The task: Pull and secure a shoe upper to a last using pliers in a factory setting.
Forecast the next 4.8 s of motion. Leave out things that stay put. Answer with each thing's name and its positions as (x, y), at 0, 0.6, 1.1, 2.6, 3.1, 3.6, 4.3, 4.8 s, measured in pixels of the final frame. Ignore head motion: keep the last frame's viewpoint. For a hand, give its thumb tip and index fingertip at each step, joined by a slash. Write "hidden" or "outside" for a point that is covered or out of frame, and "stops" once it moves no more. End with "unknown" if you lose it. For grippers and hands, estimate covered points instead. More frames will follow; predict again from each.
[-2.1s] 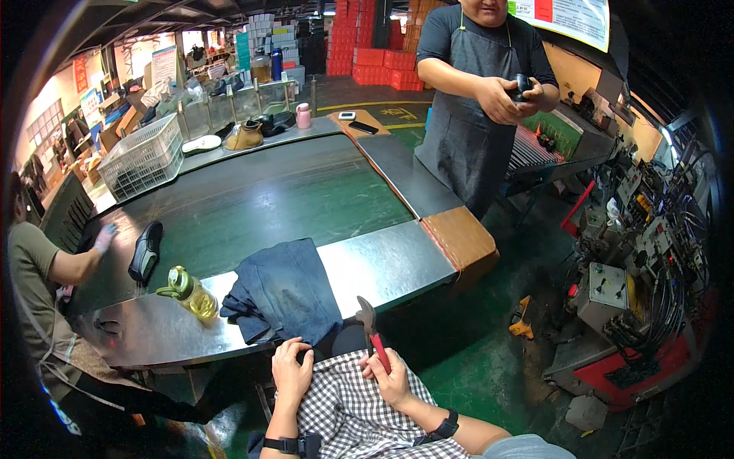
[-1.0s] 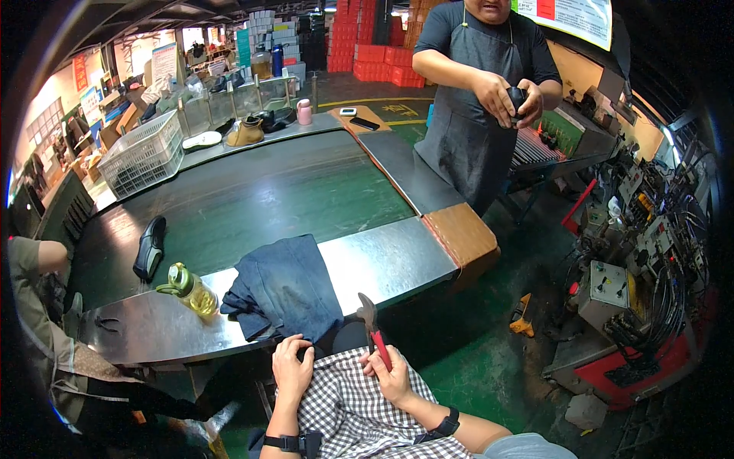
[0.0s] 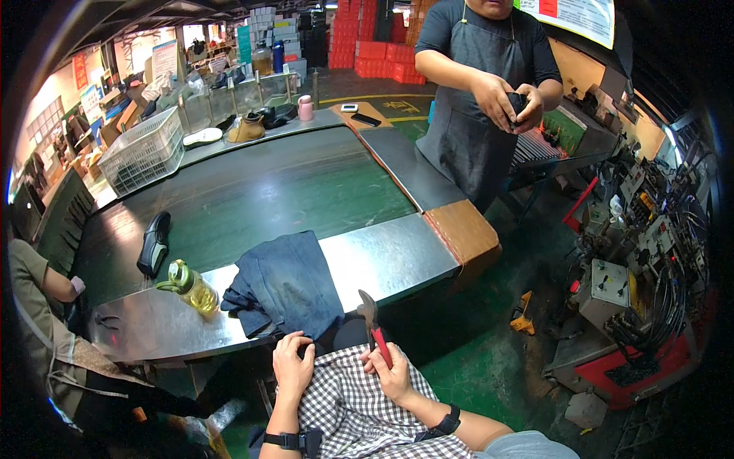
red-handled lasting pliers: (375, 327) (385, 326) (387, 326) (365, 349) (342, 323) (344, 318) (344, 342) (354, 333)
black shoe on a last: (154, 243) (154, 243) (154, 243) (160, 257) (102, 300) (323, 406) (319, 395) (317, 390)
left hand: (311, 347)/(308, 344) (316, 345)/(312, 341) (304, 344)/(302, 337) (151, 320)/(141, 308) (130, 371)/(109, 343) (297, 413)/(289, 381) (306, 385)/(291, 364) (319, 401)/(300, 371)
right hand: (373, 353)/(371, 356) (381, 351)/(380, 356) (385, 350)/(382, 355) (358, 364)/(353, 366) (344, 348)/(343, 353) (362, 334)/(357, 346) (341, 381)/(358, 377) (354, 369)/(363, 368)

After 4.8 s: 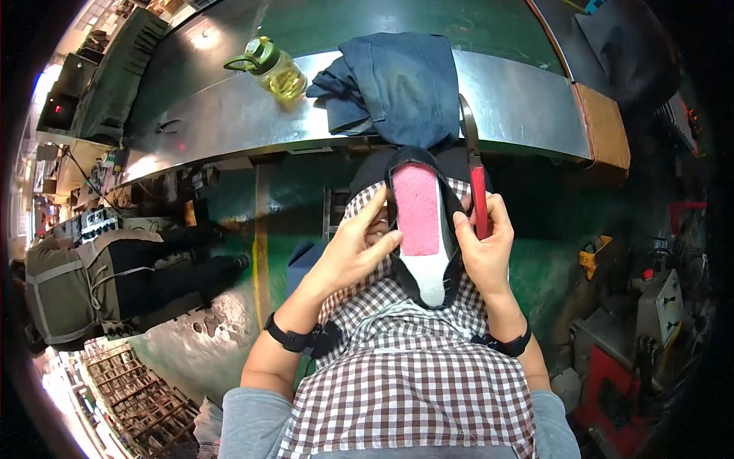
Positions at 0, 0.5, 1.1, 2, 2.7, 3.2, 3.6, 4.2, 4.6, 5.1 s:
red-handled lasting pliers: (476, 168) (452, 207) (453, 201) (477, 173) (479, 189) (472, 245) (477, 251) (463, 245) (458, 258) (471, 312)
black shoe on a last: (422, 229) (412, 236) (412, 237) (416, 235) (416, 237) (417, 245) (420, 250) (414, 242) (414, 232) (421, 264)
left hand: (394, 237)/(386, 191) (389, 254)/(382, 204) (400, 269)/(387, 220) (394, 279)/(392, 227) (415, 195)/(409, 142) (418, 190)/(421, 171) (427, 203)/(427, 179) (432, 243)/(396, 164) (430, 246)/(382, 166) (435, 293)/(375, 209)
right hand: (456, 212)/(468, 217) (441, 259)/(458, 248) (438, 255)/(459, 248) (455, 234)/(473, 228) (461, 236)/(465, 233) (492, 289)/(464, 266) (505, 289)/(466, 276) (473, 284)/(461, 297) (448, 290)/(443, 285) (461, 334)/(453, 316)

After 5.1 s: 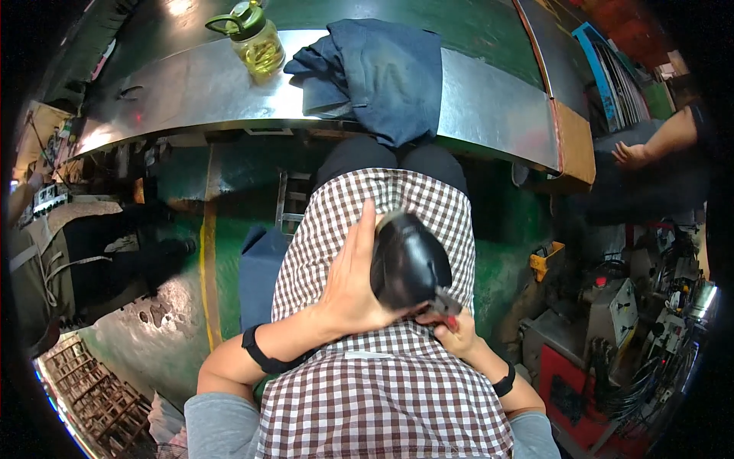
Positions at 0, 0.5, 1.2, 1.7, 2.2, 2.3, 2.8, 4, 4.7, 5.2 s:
red-handled lasting pliers: (443, 310) (452, 297) (437, 250) (424, 262) (485, 306) (481, 266) (423, 249) (484, 219) (439, 269) (443, 254)
black shoe on a last: (407, 262) (414, 245) (391, 233) (387, 229) (377, 300) (374, 313) (372, 312) (391, 244) (399, 236) (400, 236)
left hand: (409, 291)/(359, 199) (411, 279)/(366, 185) (404, 243)/(356, 154) (397, 248)/(352, 155) (380, 335)/(341, 231) (372, 355)/(346, 271) (379, 346)/(376, 268) (384, 230)/(399, 180) (402, 225)/(408, 170) (406, 230)/(409, 165)
right hand: (434, 333)/(422, 314) (463, 334)/(421, 319) (443, 290)/(419, 283) (420, 293)/(410, 285) (485, 339)/(465, 328) (468, 317)/(452, 295) (400, 339)/(392, 282) (469, 272)/(450, 260) (455, 316)/(426, 282) (455, 299)/(426, 279)

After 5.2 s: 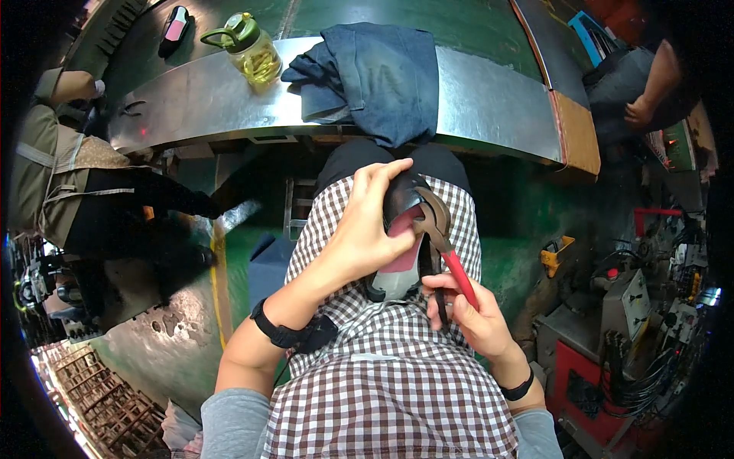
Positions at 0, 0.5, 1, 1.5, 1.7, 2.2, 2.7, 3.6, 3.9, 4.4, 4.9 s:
red-handled lasting pliers: (444, 250) (437, 253) (489, 230) (398, 205) (394, 240) (445, 197) (515, 189) (581, 183) (600, 166) (592, 167) (553, 223)
black shoe on a last: (400, 234) (400, 231) (371, 287) (342, 257) (339, 269) (397, 237) (514, 213) (557, 163) (577, 131) (578, 120) (578, 120)
left hand: (406, 228)/(406, 162) (407, 237)/(397, 158) (368, 329)/(333, 222) (312, 254)/(295, 206) (300, 233)/(316, 202) (368, 186)/(381, 166) (494, 225)/(490, 181) (470, 214)/(465, 166) (410, 205)/(398, 162) (389, 247)/(396, 206) (308, 126)/(314, 90)
right hand: (458, 295)/(429, 276) (431, 297)/(421, 295) (467, 287)/(455, 255) (370, 281)/(374, 223) (369, 312)/(380, 250) (423, 255)/(429, 206) (534, 201)/(496, 179) (584, 173)/(569, 163) (596, 142)/(589, 143) (581, 159)/(583, 165) (524, 219)/(527, 227)

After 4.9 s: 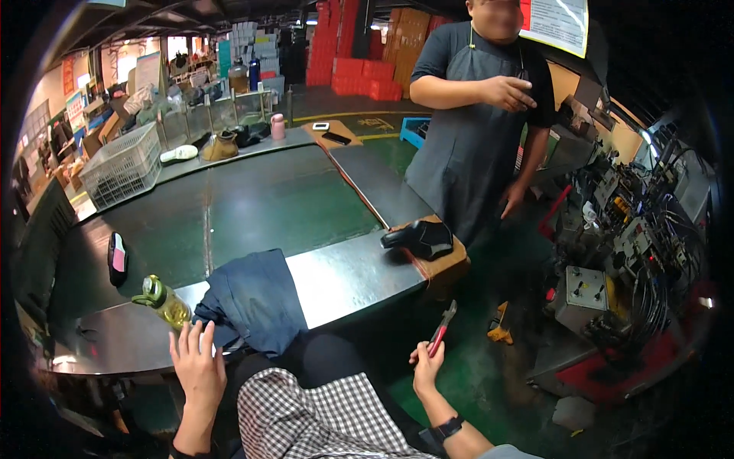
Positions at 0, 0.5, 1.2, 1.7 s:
red-handled lasting pliers: (443, 327) (360, 333) (370, 333) (315, 288)
dark blue cloth: (252, 301) (252, 301) (247, 301) (269, 295)
left hand: (220, 358)/(213, 335) (248, 378)/(244, 378) (257, 307)/(255, 315) (267, 300)/(259, 273)
right hand: (418, 342)/(424, 345) (353, 363)/(366, 365) (360, 360)/(366, 361) (302, 298)/(303, 297)

